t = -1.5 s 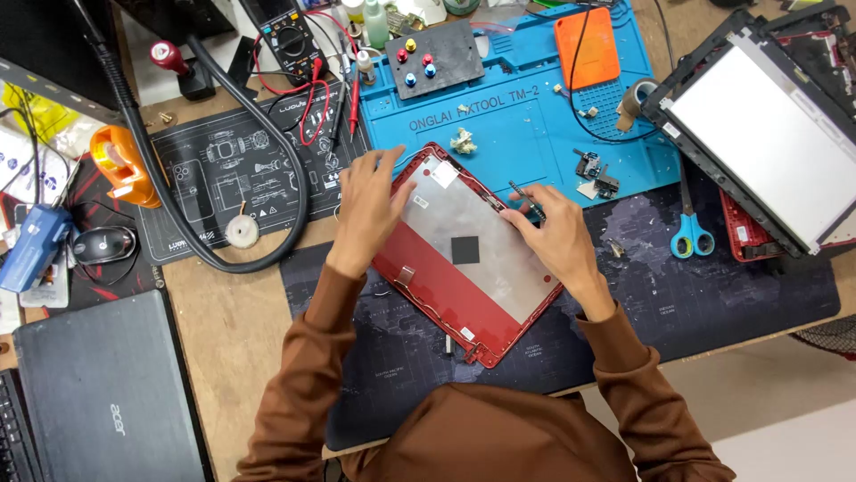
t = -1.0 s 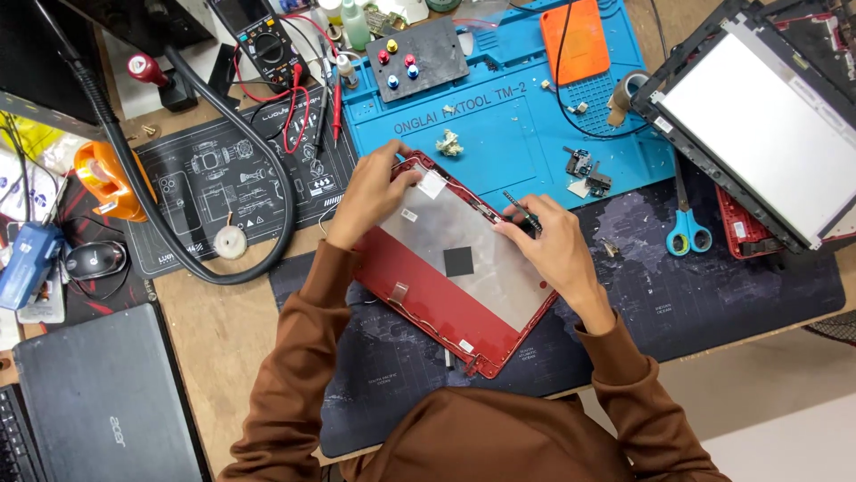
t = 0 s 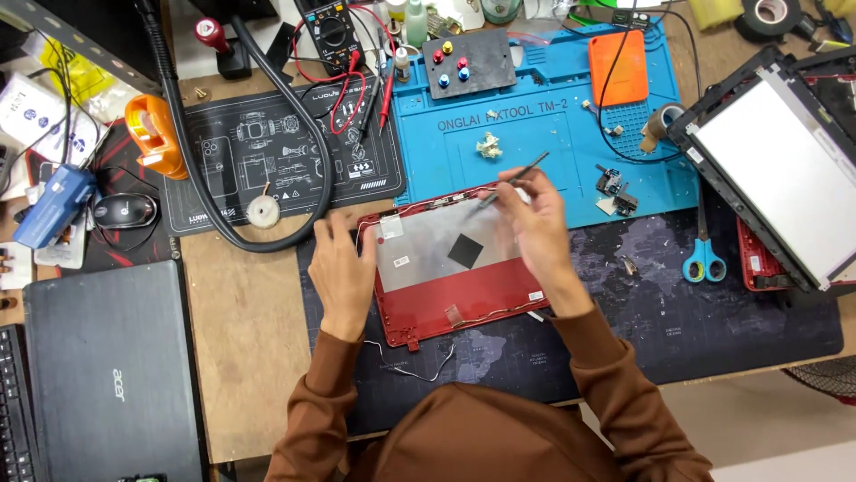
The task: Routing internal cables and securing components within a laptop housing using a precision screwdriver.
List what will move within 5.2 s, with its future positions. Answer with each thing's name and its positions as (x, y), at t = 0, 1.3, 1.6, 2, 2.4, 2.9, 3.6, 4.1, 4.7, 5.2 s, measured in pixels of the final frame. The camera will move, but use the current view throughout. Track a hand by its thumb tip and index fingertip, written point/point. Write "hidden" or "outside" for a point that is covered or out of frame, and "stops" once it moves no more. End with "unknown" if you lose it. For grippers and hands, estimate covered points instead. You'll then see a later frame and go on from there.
black metal tweezers: (514, 179) (464, 170) stops
left hand: (370, 230)/(348, 218) (403, 211)/(404, 212) (405, 210)/(409, 208) (407, 215)/(411, 212) (405, 211)/(410, 209) (404, 214)/(408, 210) (401, 214)/(405, 212) (399, 217)/(402, 217) (395, 220)/(393, 223) (394, 211)/(393, 217)
right hand: (501, 188)/(502, 175) (456, 166)/(464, 163) (461, 165)/(466, 163) (459, 166)/(465, 164) (458, 166)/(466, 163) (451, 171)/(457, 168) stops

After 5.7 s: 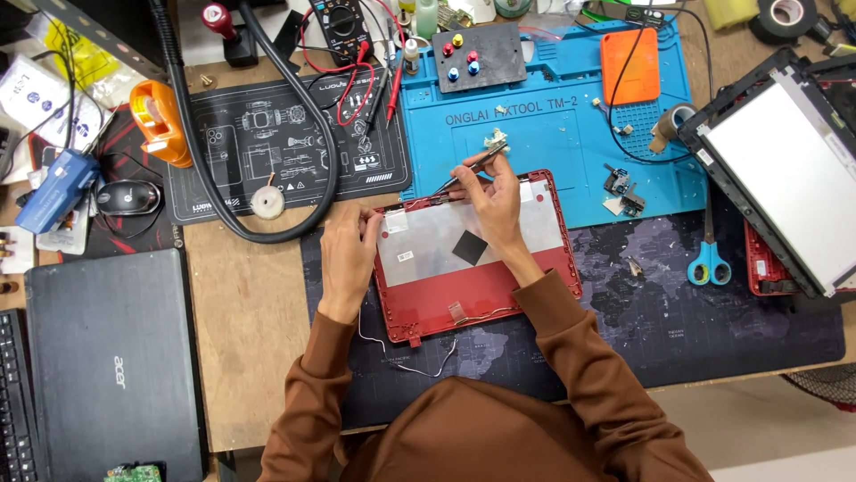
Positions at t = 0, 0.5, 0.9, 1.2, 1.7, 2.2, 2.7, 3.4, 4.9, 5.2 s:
black metal tweezers: (472, 169) (468, 171) (477, 167) (423, 211) (390, 233) (392, 234) (392, 233) (412, 238) stops
thin white antenna cable: (364, 335) (363, 334) (365, 332) (367, 337) (364, 336) (368, 326) (367, 323) (363, 325) (371, 319) (370, 320)
left hand: (381, 216)/(375, 221) (365, 228)/(359, 228) (366, 226)/(366, 221) (365, 232)/(371, 223) (364, 230)/(370, 222) (359, 224)/(367, 215) (359, 223)/(360, 217) (357, 220)/(359, 220) (377, 220)/(376, 225) (378, 222)/(377, 226)
right hand: (461, 167)/(467, 163) (460, 167)/(466, 162) (469, 161)/(472, 160) (416, 218)/(407, 212) (390, 250)/(377, 221) (384, 248)/(376, 220) (385, 248)/(377, 220) (414, 244)/(403, 219) (412, 242)/(396, 215) (413, 242)/(394, 217)

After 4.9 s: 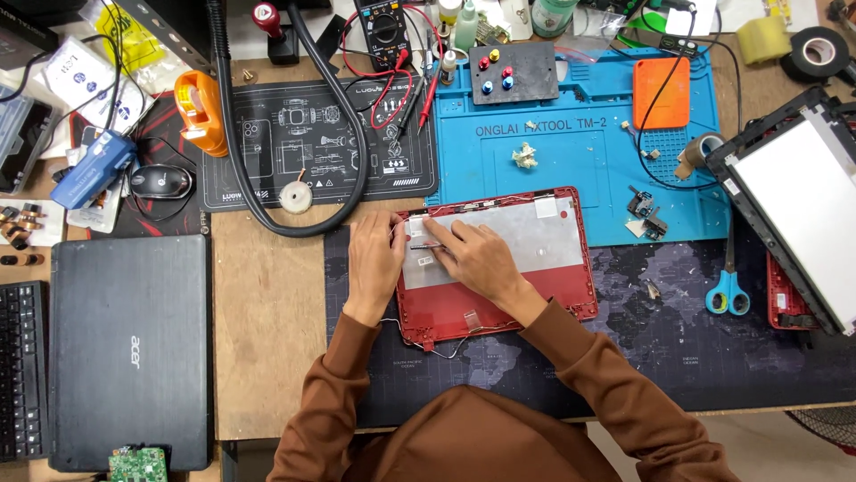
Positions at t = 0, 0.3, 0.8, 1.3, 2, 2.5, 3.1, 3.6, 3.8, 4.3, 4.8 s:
red laptop lid housing: (492, 265) (492, 265) (492, 265) (492, 265) (454, 283) (432, 319) stops
black metal tweezers: (431, 246) (430, 245) (429, 241) (430, 244) (486, 228) (507, 259) (503, 255) (504, 255) (504, 257) (510, 253) (492, 264)
thin white antenna cable: (388, 320) (387, 322) (386, 315) (369, 325) (408, 183) (462, 217) (416, 200) (395, 196) (403, 207) (386, 209) (387, 211)
left hand: (402, 223)/(400, 228) (402, 226)/(401, 230) (401, 218)/(398, 219) (387, 238)/(373, 236) (415, 188)/(410, 187) (462, 222)/(466, 218) (402, 202)/(404, 191) (378, 202)/(368, 187) (391, 219)/(393, 191) (471, 219)/(469, 215) (471, 220)/(467, 219)
right hand: (434, 248)/(421, 220) (435, 247)/(418, 222) (436, 246)/(415, 220) (435, 246)/(414, 219) (473, 237)/(484, 225) (487, 262)/(497, 266) (491, 266)/(494, 263) (492, 263)/(498, 264) (490, 263)/(500, 264) (498, 250)/(495, 240) (496, 253)/(483, 232)

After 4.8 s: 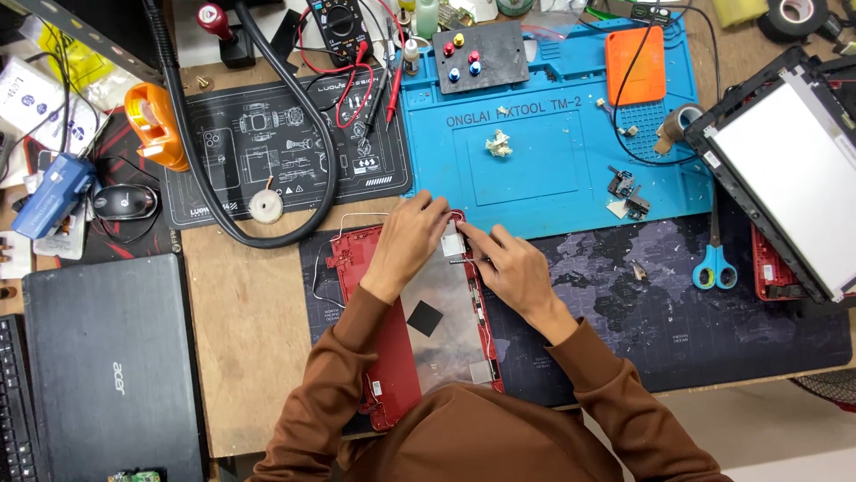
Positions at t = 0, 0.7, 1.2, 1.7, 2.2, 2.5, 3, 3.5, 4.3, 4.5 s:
thin white antenna cable: (361, 214) (361, 216) (358, 223) (360, 224) (366, 230) (367, 234) (366, 233) (363, 229) (355, 240) (356, 243)
left hand: (449, 216)/(445, 215) (449, 218)/(446, 219) (439, 219)/(436, 217) (444, 215)/(439, 216) (448, 230)/(445, 233) (449, 232)/(446, 234) (444, 223)/(443, 224) (439, 214)/(436, 215) (425, 225)/(422, 228) (428, 227)/(423, 230)
right hand: (476, 248)/(460, 228) (472, 242)/(464, 225) (474, 246)/(459, 220) (475, 247)/(457, 221) (476, 250)/(458, 222) (475, 248)/(458, 226) (476, 248)/(458, 226) (475, 250)/(457, 225) (477, 250)/(442, 219) (474, 250)/(438, 218)

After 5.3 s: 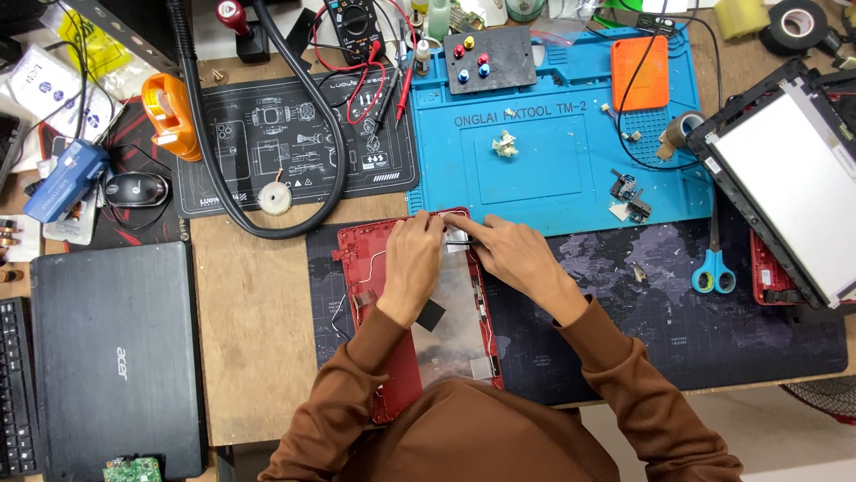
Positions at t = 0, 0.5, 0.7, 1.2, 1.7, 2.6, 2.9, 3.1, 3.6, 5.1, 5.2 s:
black metal tweezers: (467, 242) (468, 242) (472, 238) (469, 239) (469, 240) (436, 252) (438, 260) (438, 258) (432, 248) (465, 217) (466, 212)
thin white antenna cable: (376, 254) (375, 261) (363, 257) (360, 249) (361, 251) (386, 220) (388, 215) (388, 221) (401, 233) (377, 233) (377, 233)
left hand: (435, 227)/(437, 231) (432, 229)/(435, 229) (429, 232)/(432, 225) (422, 221)/(413, 226) (422, 220)/(412, 225) (402, 217)/(392, 221) (402, 213)/(392, 218) (403, 219)/(394, 223) (408, 233)/(402, 236) (362, 235)/(346, 225) (358, 244)/(333, 225)
right hand: (480, 245)/(447, 215) (481, 246)/(448, 215) (482, 247)/(450, 213) (476, 243)/(445, 208) (473, 247)/(444, 210) (451, 253)/(422, 224) (453, 259)/(425, 230) (451, 255)/(421, 225) (446, 251)/(417, 218) (466, 238)/(452, 220) (473, 228)/(459, 212)

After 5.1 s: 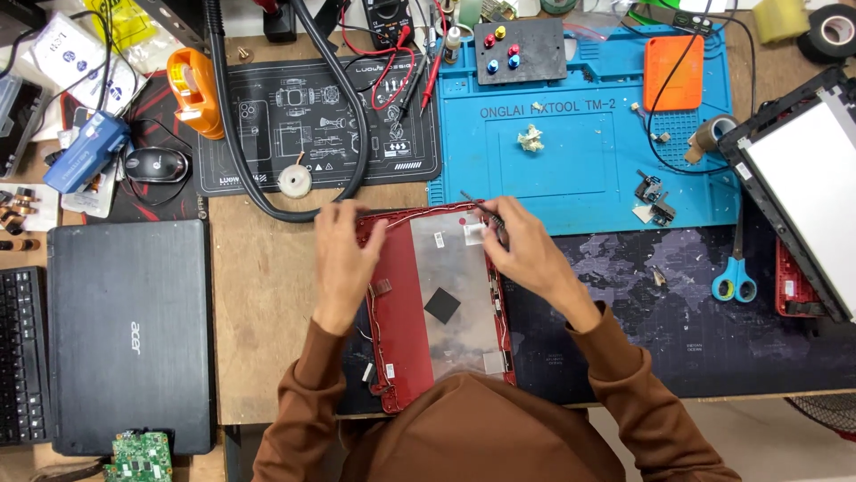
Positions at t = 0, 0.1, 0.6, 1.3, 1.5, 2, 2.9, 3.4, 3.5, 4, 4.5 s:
red laptop lid housing: (436, 305) (436, 306) (460, 300) stops
black metal tweezers: (487, 212) (488, 207) (529, 184) (506, 208) (508, 200) (515, 198) (521, 189) (505, 180) (510, 178) (510, 181) (508, 185)
thin white antenna cable: (397, 224) (397, 224) (397, 224) (466, 205) (467, 204) (470, 203) (464, 203) (452, 200) (453, 201) (454, 201) (440, 199)
left hand: (382, 225)/(367, 213) (378, 234)/(354, 213) (443, 215)/(430, 187) (458, 206)/(454, 205) (459, 204)/(455, 203) (459, 204)/(456, 203) (434, 218)/(452, 211) (425, 211)/(441, 204) (426, 208)/(440, 202) (428, 207)/(442, 204) (420, 203)/(430, 193)
right hand: (487, 233)/(474, 215) (495, 223)/(481, 207) (513, 189)/(515, 179) (492, 209)/(500, 206) (495, 203)/(502, 200) (500, 200)/(508, 197) (505, 194)/(512, 191) (490, 180)/(499, 175) (498, 176)/(507, 172) (497, 180)/(507, 176) (502, 182)/(506, 178)

